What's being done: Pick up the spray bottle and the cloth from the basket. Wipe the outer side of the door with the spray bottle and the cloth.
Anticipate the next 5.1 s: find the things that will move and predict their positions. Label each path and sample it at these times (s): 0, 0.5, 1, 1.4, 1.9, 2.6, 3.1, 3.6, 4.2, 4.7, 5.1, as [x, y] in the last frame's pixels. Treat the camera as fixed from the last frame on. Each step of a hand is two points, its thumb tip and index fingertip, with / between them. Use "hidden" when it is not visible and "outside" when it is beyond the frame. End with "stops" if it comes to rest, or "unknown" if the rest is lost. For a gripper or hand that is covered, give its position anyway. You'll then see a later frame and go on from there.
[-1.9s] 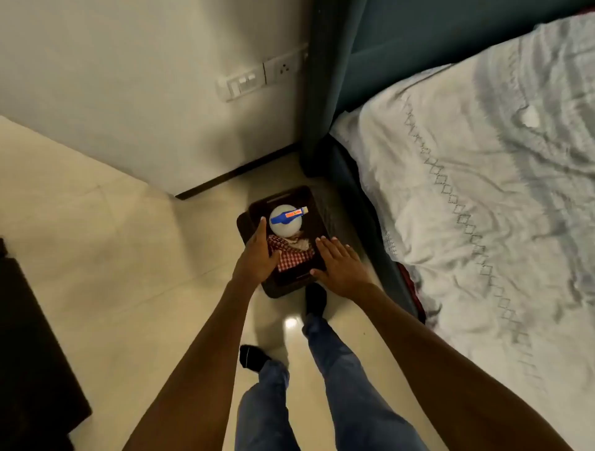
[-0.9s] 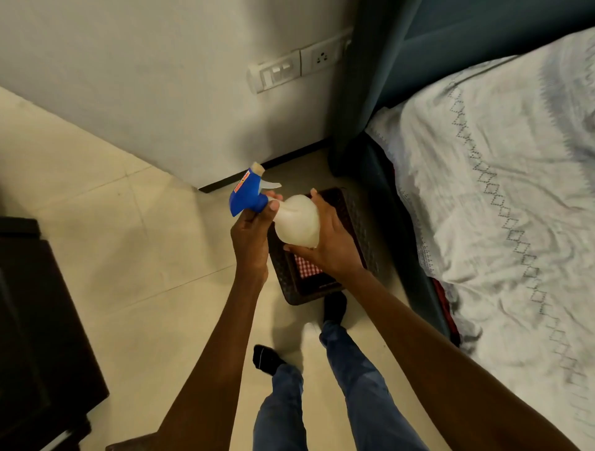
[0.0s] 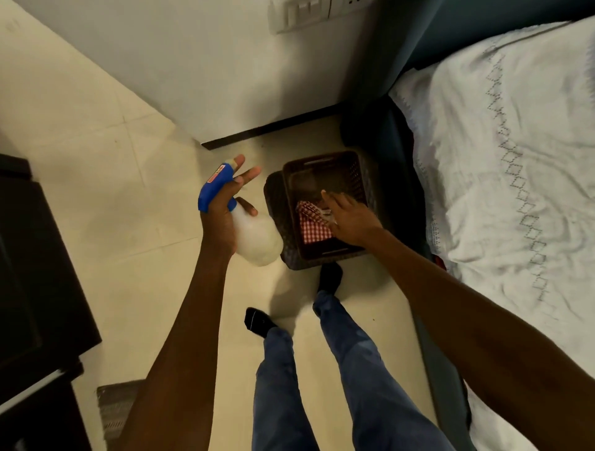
white spray bottle with blue nozzle: [248, 229] [249, 276] [209, 297] outside hidden hidden hidden hidden hidden hidden hidden
red and white checkered cloth: [315, 224] [317, 226] [272, 197] outside hidden hidden hidden hidden hidden hidden hidden
left hand: [236, 174]/[241, 161] [232, 229]/[241, 212] [173, 230]/[185, 213] outside unknown
right hand: [329, 223]/[327, 191] [314, 219]/[319, 198] [285, 188]/[274, 186] outside unknown

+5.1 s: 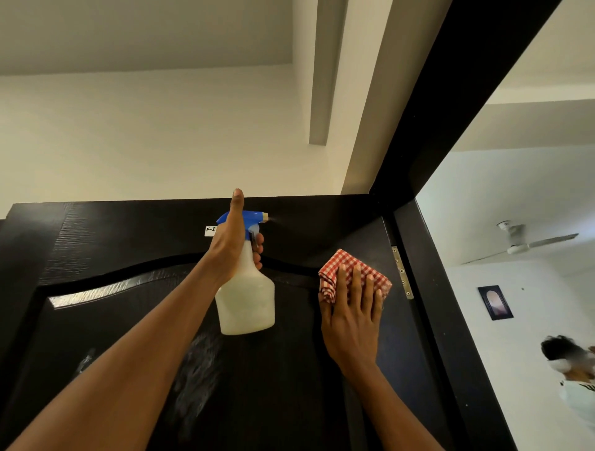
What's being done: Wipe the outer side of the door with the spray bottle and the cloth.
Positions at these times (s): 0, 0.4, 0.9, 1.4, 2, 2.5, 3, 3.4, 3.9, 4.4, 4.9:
white spray bottle with blue nozzle: [245, 286] [222, 294] [195, 303] [212, 311] [233, 326] [177, 322] [107, 296] [78, 294] [15, 316] outside outside
red and white checkered cloth: [352, 276] [352, 247] [265, 234] [304, 215] [358, 277] [306, 242] [268, 254] [245, 246] [141, 219] [273, 215] [86, 262]
left hand: [237, 191]/[259, 238] [224, 196]/[247, 240] [201, 202]/[221, 233] [214, 209]/[239, 244] [240, 220]/[254, 256] [178, 213]/[203, 250] [99, 193]/[129, 241] [58, 193]/[98, 236] [5, 203]/[55, 238] outside/[8, 253] outside/[5, 258]
right hand: [324, 299]/[350, 269] [324, 255]/[344, 234] [251, 254]/[249, 227] [281, 224]/[292, 197] [330, 295]/[345, 260] [284, 256]/[291, 226] [239, 264]/[260, 238] [215, 252]/[241, 227] [105, 229]/[122, 201] [247, 211]/[279, 201] [81, 289]/[74, 256]

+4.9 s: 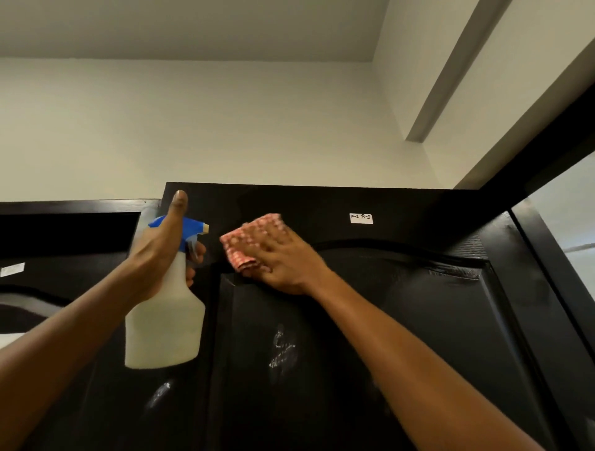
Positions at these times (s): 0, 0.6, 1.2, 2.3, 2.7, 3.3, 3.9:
white spray bottle with blue nozzle: [167, 309] [101, 304] [55, 332] outside outside outside outside
red and white checkered cloth: [254, 242] [282, 220] [160, 268] [268, 284] [205, 291] [171, 358] [169, 421]
left hand: [181, 191]/[198, 232] [90, 174]/[121, 216] [56, 187]/[92, 232] [61, 315]/[88, 376] [30, 340]/[67, 397] [2, 388]/outside [50, 341]/[80, 414]
right hand: [252, 268]/[241, 235] [247, 224]/[269, 198] [149, 299]/[127, 269] [243, 310]/[254, 271] [159, 323]/[181, 271] [149, 400]/[132, 353] outside/[126, 448]

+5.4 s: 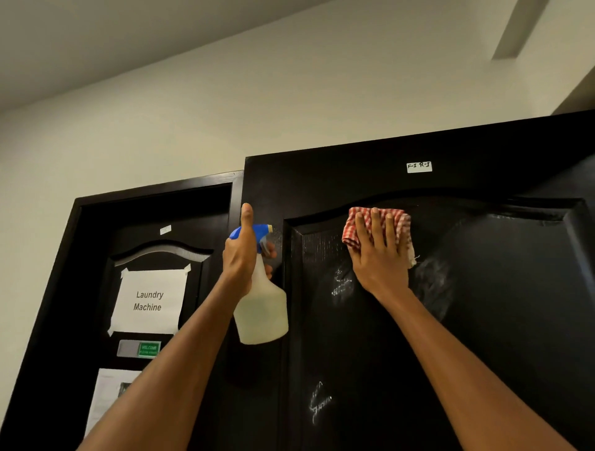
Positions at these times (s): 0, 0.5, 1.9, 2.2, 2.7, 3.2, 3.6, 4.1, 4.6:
white spray bottle with blue nozzle: [259, 298] [232, 316] [248, 382] [261, 380] [265, 369] [289, 338] [299, 306] [305, 292] [286, 301]
red and white checkered cloth: [378, 232] [301, 222] [374, 251] [369, 257] [433, 224] [410, 243] [447, 230] [409, 207] [402, 212]
left hand: [245, 206]/[266, 235] [224, 216]/[244, 243] [253, 265]/[269, 307] [262, 267]/[280, 308] [268, 257]/[285, 295] [278, 231]/[300, 275] [287, 205]/[306, 238] [297, 195]/[311, 231] [281, 204]/[297, 236]
right hand: [350, 249]/[364, 216] [280, 239]/[280, 209] [361, 270]/[357, 236] [350, 281]/[348, 244] [401, 231]/[424, 204] [392, 264]/[396, 228] [412, 241]/[434, 212] [395, 225]/[389, 199] [372, 221]/[381, 195]

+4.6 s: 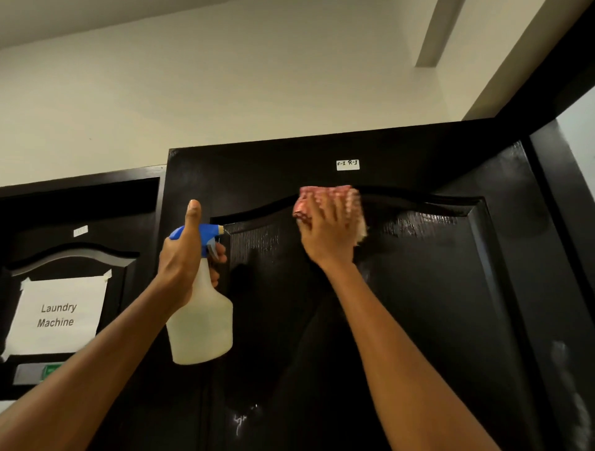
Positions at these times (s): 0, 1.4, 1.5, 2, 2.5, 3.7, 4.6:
white spray bottle with blue nozzle: [201, 310] [250, 406] [258, 406] [335, 311] [338, 300] [388, 319] [431, 328]
red and white checkered cloth: [329, 211] [367, 296] [357, 351] [468, 256] [405, 248] [501, 218] [516, 257]
left hand: [192, 203]/[218, 237] [247, 282]/[269, 337] [258, 282]/[280, 334] [325, 200]/[345, 248] [334, 189]/[348, 233] [384, 207]/[402, 258] [432, 218]/[447, 268]
right hand: [300, 220]/[309, 194] [348, 326]/[346, 286] [356, 387]/[337, 350] [437, 272]/[456, 239] [380, 275]/[386, 236] [478, 233]/[479, 201] [482, 267]/[494, 232]

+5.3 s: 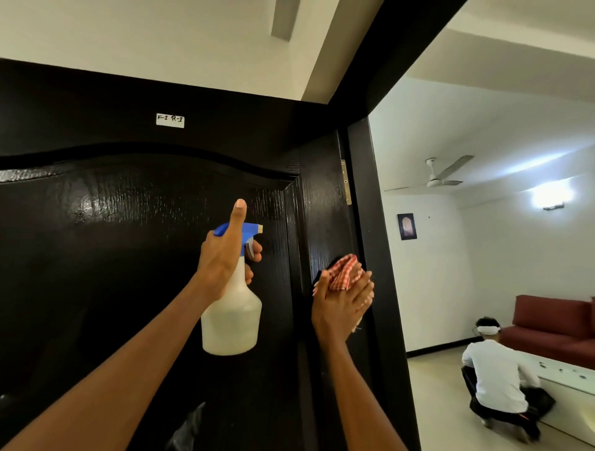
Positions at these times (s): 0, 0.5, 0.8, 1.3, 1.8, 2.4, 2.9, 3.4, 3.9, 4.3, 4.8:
white spray bottle with blue nozzle: [232, 303] [204, 309] [181, 336] [115, 427] outside outside outside outside outside outside outside
red and white checkered cloth: [344, 281] [296, 210] [256, 313] [284, 293] [213, 348] outside [120, 282] outside outside outside outside
left hand: [242, 202]/[260, 247] [203, 207]/[228, 250] [174, 227]/[204, 272] [121, 293]/[152, 344] [21, 346]/[59, 397] outside outside outside outside outside outside
right hand: [325, 273]/[363, 270] [270, 223]/[283, 191] [243, 342]/[230, 306] [263, 308]/[275, 275] [200, 376]/[192, 334] outside [89, 300]/[109, 257] outside outside outside outside

